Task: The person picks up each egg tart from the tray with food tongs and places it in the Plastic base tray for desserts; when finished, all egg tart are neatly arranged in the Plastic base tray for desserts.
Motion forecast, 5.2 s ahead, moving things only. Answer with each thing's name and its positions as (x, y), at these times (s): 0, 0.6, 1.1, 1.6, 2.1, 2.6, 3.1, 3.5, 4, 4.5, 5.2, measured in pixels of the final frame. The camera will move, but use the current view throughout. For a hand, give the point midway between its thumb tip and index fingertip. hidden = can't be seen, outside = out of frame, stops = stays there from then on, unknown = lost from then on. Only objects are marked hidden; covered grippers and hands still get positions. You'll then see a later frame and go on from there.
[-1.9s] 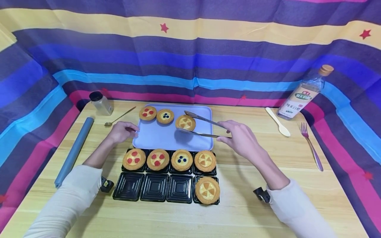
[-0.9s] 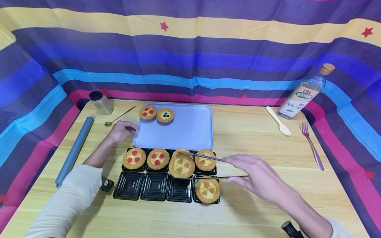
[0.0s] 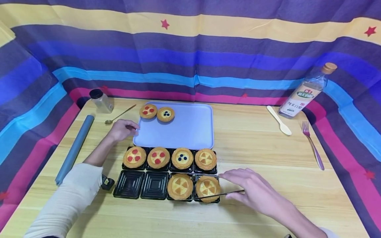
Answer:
metal food tongs: (214, 186) (214, 186) (212, 183) (203, 158) (193, 130) (188, 119) (186, 119) (185, 119) (190, 119) (195, 128) (195, 157)
blueberry egg tart: (166, 114) (166, 114) (166, 114) (166, 114) (166, 114) (166, 114) (166, 114) (166, 114) (169, 115) (170, 124) (161, 153)
right hand: (222, 189) (222, 189) (220, 185) (213, 162) (202, 133) (192, 122) (189, 121) (189, 122) (195, 122) (201, 131) (201, 160)

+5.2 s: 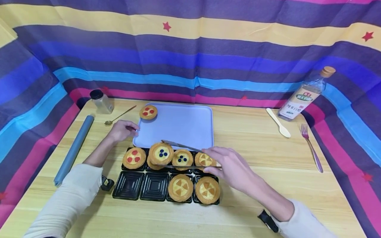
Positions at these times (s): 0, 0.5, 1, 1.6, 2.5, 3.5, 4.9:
metal food tongs: (195, 158) (188, 180) (187, 186) (187, 186) (188, 175) (178, 122) (169, 115)
blueberry egg tart: (161, 154) (153, 179) (153, 186) stops
right hand: (201, 161) (195, 183) (194, 189) (192, 189) (195, 179) (184, 125) (171, 118)

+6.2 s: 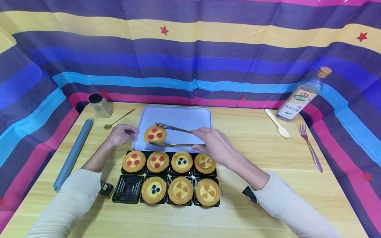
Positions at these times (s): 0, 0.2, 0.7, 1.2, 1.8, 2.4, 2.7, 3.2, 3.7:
metal food tongs: (182, 138) (182, 147) (173, 171) (163, 182) (161, 185) (161, 186) (171, 185) (216, 158) (242, 146)
strawberry egg tart: (155, 136) (152, 146) (138, 173) (129, 186) (127, 189) stops
right hand: (190, 140) (188, 150) (180, 173) (169, 184) (163, 186) (165, 189) (177, 188) (225, 164) (247, 154)

